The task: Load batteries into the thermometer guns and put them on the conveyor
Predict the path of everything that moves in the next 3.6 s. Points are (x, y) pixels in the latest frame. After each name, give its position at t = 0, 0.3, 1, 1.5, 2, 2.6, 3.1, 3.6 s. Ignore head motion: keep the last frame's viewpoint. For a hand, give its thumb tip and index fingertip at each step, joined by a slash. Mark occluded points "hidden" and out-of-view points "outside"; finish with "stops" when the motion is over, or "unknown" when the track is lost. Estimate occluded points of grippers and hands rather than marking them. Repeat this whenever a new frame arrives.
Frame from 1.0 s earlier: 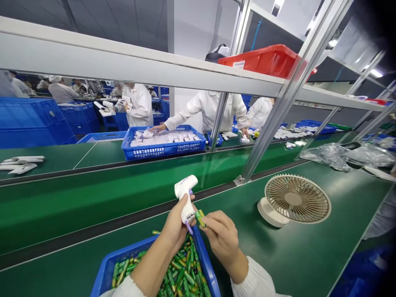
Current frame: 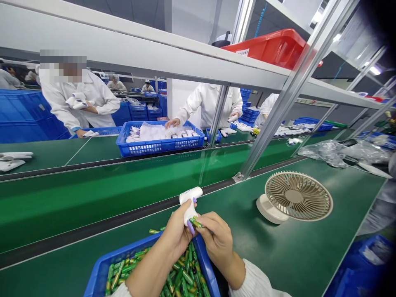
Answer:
white and purple thermometer gun: (190, 205) (191, 205) (209, 199) (225, 198) (201, 189) (174, 166) stops
left hand: (189, 199)/(195, 203) (189, 200)/(194, 204) (193, 201)/(196, 211) (194, 197)/(195, 210) (183, 188)/(186, 191) (197, 197)/(199, 195) (200, 202)/(202, 203) (197, 195)/(199, 198)
right hand: (200, 227)/(194, 222) (198, 223)/(191, 217) (201, 218)/(195, 216) (196, 218)/(192, 214) (204, 209)/(199, 201) (191, 210)/(186, 214) (192, 210)/(186, 218) (191, 212)/(189, 221)

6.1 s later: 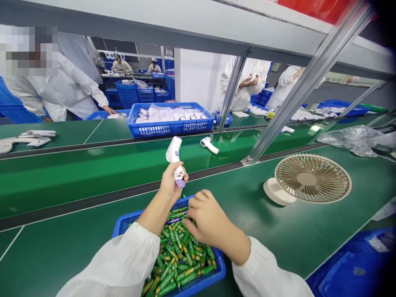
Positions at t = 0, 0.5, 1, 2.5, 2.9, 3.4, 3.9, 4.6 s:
white and purple thermometer gun: (176, 159) (177, 157) (187, 161) (203, 165) (207, 163) (187, 155) (173, 145) (173, 145)
left hand: (181, 163)/(182, 165) (185, 160)/(190, 167) (198, 165)/(199, 172) (205, 168)/(208, 177) (205, 169)/(208, 181) (191, 170)/(182, 166) (172, 161)/(164, 152) (196, 177)/(199, 177)
right hand: (185, 218)/(189, 220) (193, 193)/(198, 209) (199, 190)/(204, 209) (212, 191)/(210, 187) (207, 188)/(206, 184) (209, 181)/(204, 180) (203, 182)/(198, 185) (198, 187)/(195, 191)

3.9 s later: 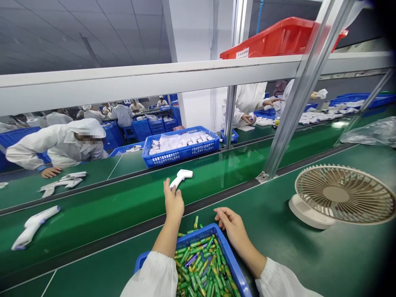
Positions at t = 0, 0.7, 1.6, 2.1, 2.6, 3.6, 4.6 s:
white and purple thermometer gun: (35, 225) (35, 225) (35, 225) (35, 225) (125, 187) (190, 195) (181, 200)
green and gold battery: hidden hidden hidden hidden hidden (204, 217) (194, 206)
left hand: (185, 189)/(177, 181) (211, 204)/(213, 203) (210, 206)/(213, 205) (148, 192)/(147, 192) (129, 186)/(130, 187) (197, 191)/(205, 194) (188, 193)/(195, 195)
right hand: (218, 210)/(214, 213) (214, 216)/(212, 220) (214, 219)/(211, 219) (213, 220)/(212, 222) (212, 214)/(211, 219) (209, 223)/(205, 218) (211, 257)/(215, 259)

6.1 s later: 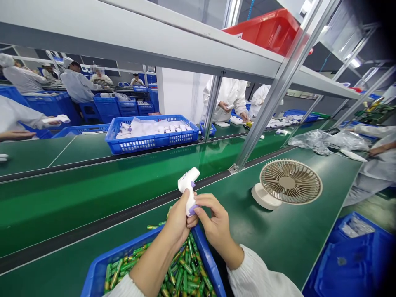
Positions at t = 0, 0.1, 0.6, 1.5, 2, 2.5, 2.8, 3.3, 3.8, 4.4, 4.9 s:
white and purple thermometer gun: (189, 188) (188, 189) (193, 190) (143, 167) stops
white and purple thermometer gun: outside outside outside outside (50, 192) (121, 179) (125, 180) (171, 191) (174, 191) (158, 189) (173, 189)
green and gold battery: hidden hidden hidden hidden hidden hidden hidden (190, 208) (178, 201) (167, 196) (176, 203)
left hand: (190, 187)/(197, 196) (191, 187)/(196, 198) (193, 187)/(198, 201) (134, 169)/(133, 171) unknown
right hand: (198, 208)/(195, 205) (198, 207)/(196, 206) (200, 206)/(197, 205) (193, 203)/(190, 205) (189, 203)/(186, 206) (160, 253)/(163, 254) (148, 274)/(153, 271) (195, 210)/(191, 203) (192, 216)/(184, 208) (178, 238)/(180, 243) (199, 216)/(193, 212)

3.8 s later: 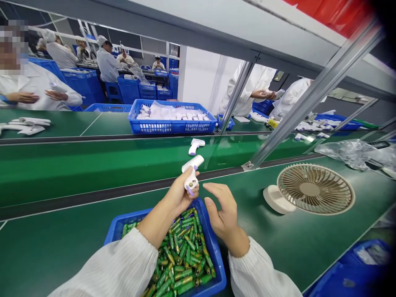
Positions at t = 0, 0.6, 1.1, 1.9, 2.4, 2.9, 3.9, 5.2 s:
white and purple thermometer gun: (192, 172) (178, 167) (192, 170) (205, 175) (211, 175) (189, 159) (244, 171) (181, 155)
green and gold battery: (191, 184) (181, 178) (189, 186) (200, 194) hidden hidden hidden hidden
left hand: (193, 167)/(198, 173) (180, 164)/(186, 167) (194, 168)/(197, 171) (206, 174)/(207, 178) (213, 175)/(209, 183) (191, 172)/(181, 168) (209, 188)/(208, 175) (177, 163)/(169, 164)
right hand: (204, 200)/(198, 191) (185, 217)/(187, 222) (211, 201)/(208, 196) (207, 211)/(210, 189) (214, 194)/(211, 193) (212, 184)/(204, 183) (216, 185)/(213, 175) (204, 191)/(198, 192)

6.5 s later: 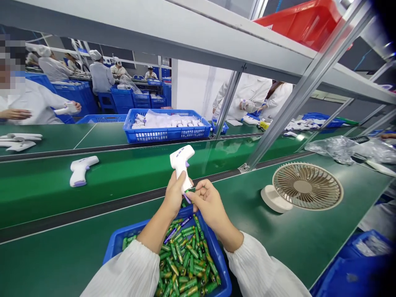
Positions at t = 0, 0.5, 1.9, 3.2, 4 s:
white and purple thermometer gun: (182, 165) (167, 171) (188, 173) (182, 152) (182, 152)
white and purple thermometer gun: (82, 169) (82, 169) (82, 169) (154, 152) (175, 171)
green and gold battery: (190, 191) (169, 179) hidden hidden hidden
left hand: (187, 170)/(188, 170) (168, 170)/(175, 171) (188, 174)/(194, 177) (160, 153)/(160, 156) (177, 168)/(184, 171)
right hand: (187, 192)/(197, 191) (175, 219)/(178, 223) (190, 198)/(192, 185) (209, 183)/(204, 185) (191, 192)/(188, 187)

